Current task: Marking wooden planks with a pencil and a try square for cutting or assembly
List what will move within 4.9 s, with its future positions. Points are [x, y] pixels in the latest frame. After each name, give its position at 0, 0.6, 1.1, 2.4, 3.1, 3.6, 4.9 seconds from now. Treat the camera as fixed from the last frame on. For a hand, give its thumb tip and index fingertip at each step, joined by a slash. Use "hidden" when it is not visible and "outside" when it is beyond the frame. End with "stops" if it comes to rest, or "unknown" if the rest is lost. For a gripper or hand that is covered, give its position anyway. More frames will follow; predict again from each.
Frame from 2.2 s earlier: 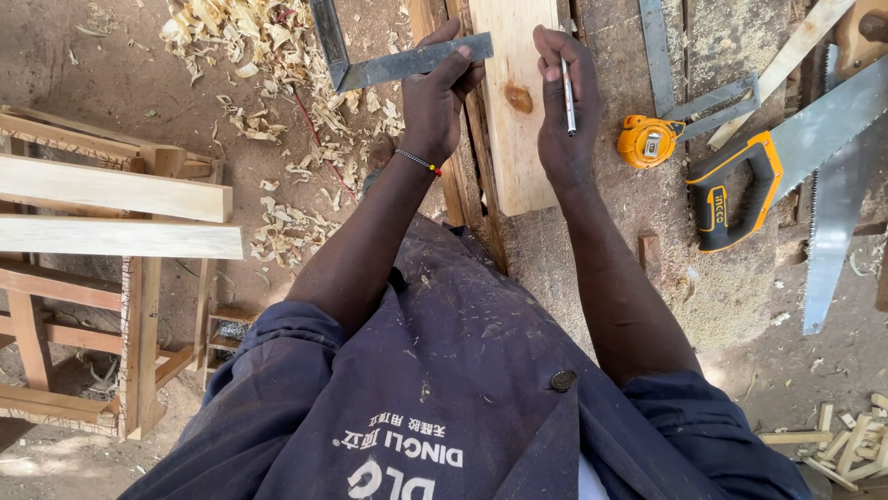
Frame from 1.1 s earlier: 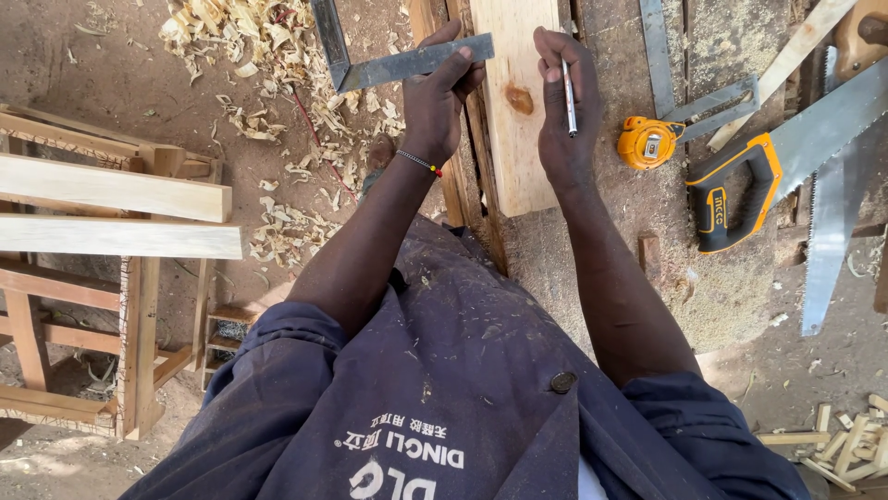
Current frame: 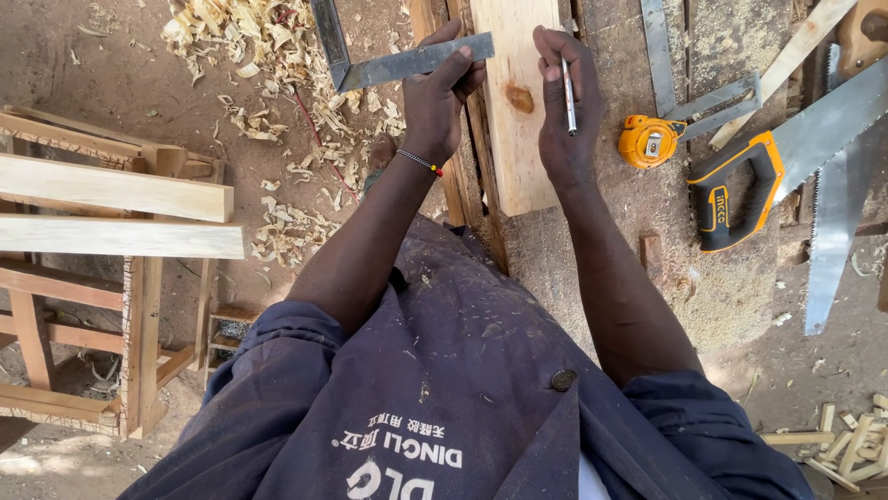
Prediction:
left hand: [466, 52]/[458, 24] [468, 52]/[460, 26] [468, 50]/[461, 27] [468, 49]/[461, 26] [468, 48]/[463, 27] [472, 45]/[467, 27] [475, 44]/[481, 56]

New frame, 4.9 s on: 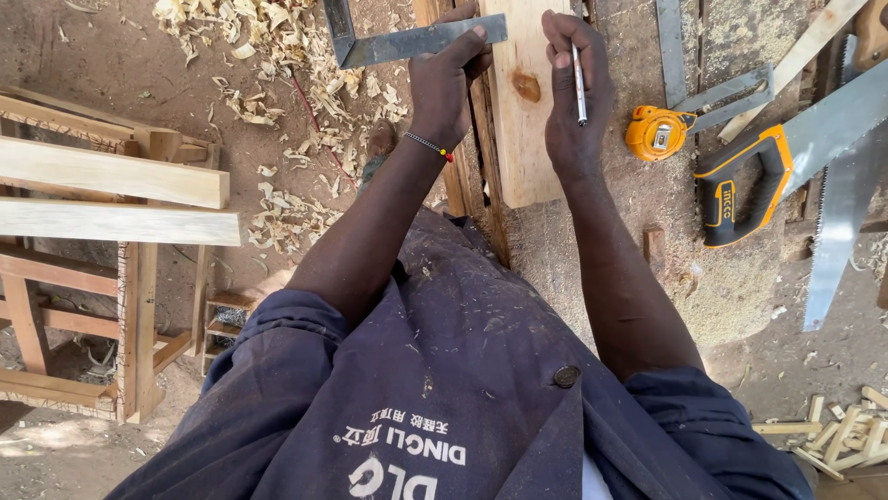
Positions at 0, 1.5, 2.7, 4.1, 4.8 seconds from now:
black and silver pencil: [579, 83] [579, 80] [580, 80] [577, 84] [567, 37]
right hand: [564, 54]/[555, 22] [565, 56]/[559, 20] [566, 56]/[560, 20] [561, 57]/[555, 21] [530, 30]/[528, 23]

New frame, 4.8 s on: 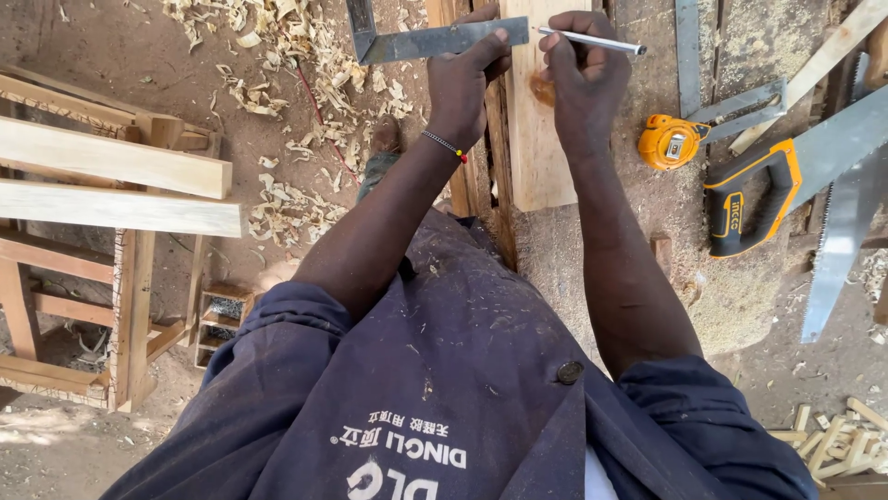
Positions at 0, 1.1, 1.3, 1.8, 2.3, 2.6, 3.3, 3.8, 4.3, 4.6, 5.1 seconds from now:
small metal try square with dark handle: [409, 44] [410, 42] [410, 46] [411, 47] [359, 98] [346, 124] outside outside outside outside outside
black and silver pencil: [591, 40] [631, 27] [664, 24] [609, 14] [600, 9] [608, 11] outside [609, 8] outside outside outside
left hand: [504, 32]/[505, 34] [503, 35]/[498, 12] [504, 37]/[499, 15] [500, 38]/[496, 15] [438, 78]/[431, 58] [418, 109]/[412, 90] outside outside outside outside outside
right hand: [555, 32]/[553, 24] [591, 33]/[594, 24] [647, 21]/[641, 8] [592, 18]/[602, 9] [584, 8]/[592, 9] [593, 13]/[600, 10] outside outside outside outside outside

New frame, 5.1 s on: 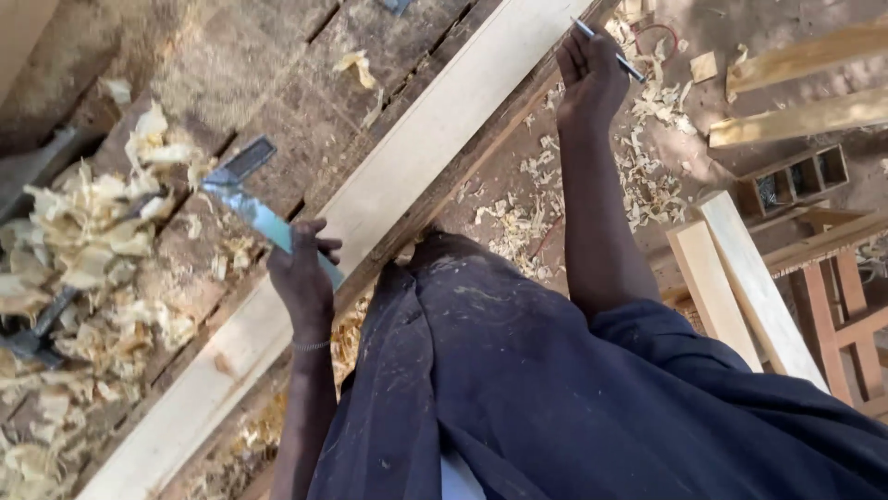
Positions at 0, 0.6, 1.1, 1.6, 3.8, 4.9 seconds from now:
small metal try square with dark handle: [250, 208] [248, 194] [245, 194] [248, 202] [213, 128] [236, 142]
black and silver pencil: [608, 49] [602, 46] [600, 48] [604, 44] hidden [544, 108]
left hand: [302, 224]/[326, 227] [297, 205]/[325, 212] [299, 206]/[324, 212] [304, 211]/[327, 215] [244, 145]/[246, 155] [284, 368]/[256, 313]

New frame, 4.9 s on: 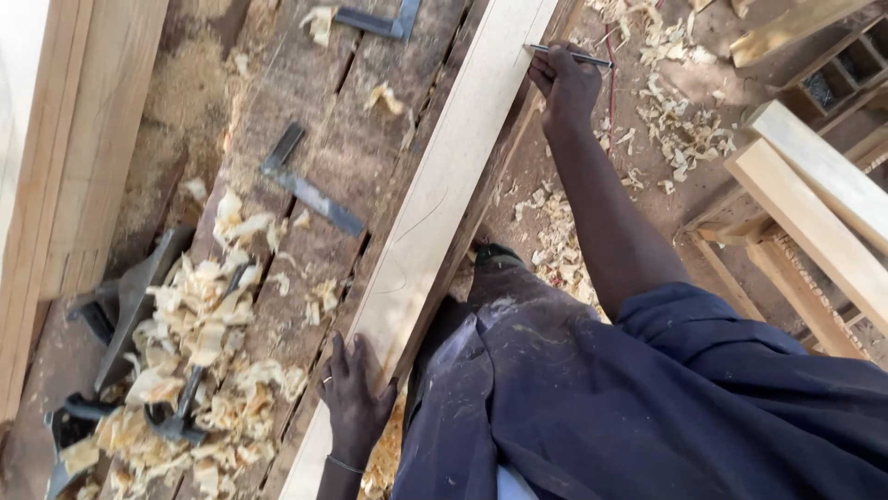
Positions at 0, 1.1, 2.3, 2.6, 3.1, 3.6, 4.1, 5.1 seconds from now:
black and silver pencil: [569, 54] outside hidden hidden [511, 289] [516, 265] [500, 358] [499, 341]
left hand: [395, 379]/[357, 333] [530, 110]/[481, 60] [479, 310]/[451, 254] [491, 280]/[456, 227] [433, 249]/[431, 226] stops
right hand: [554, 46]/[552, 44] outside [538, 122]/[541, 122] [531, 142]/[537, 140] [492, 284]/[489, 283] [498, 264]/[494, 263] [486, 354]/[483, 356] [481, 335]/[477, 335]

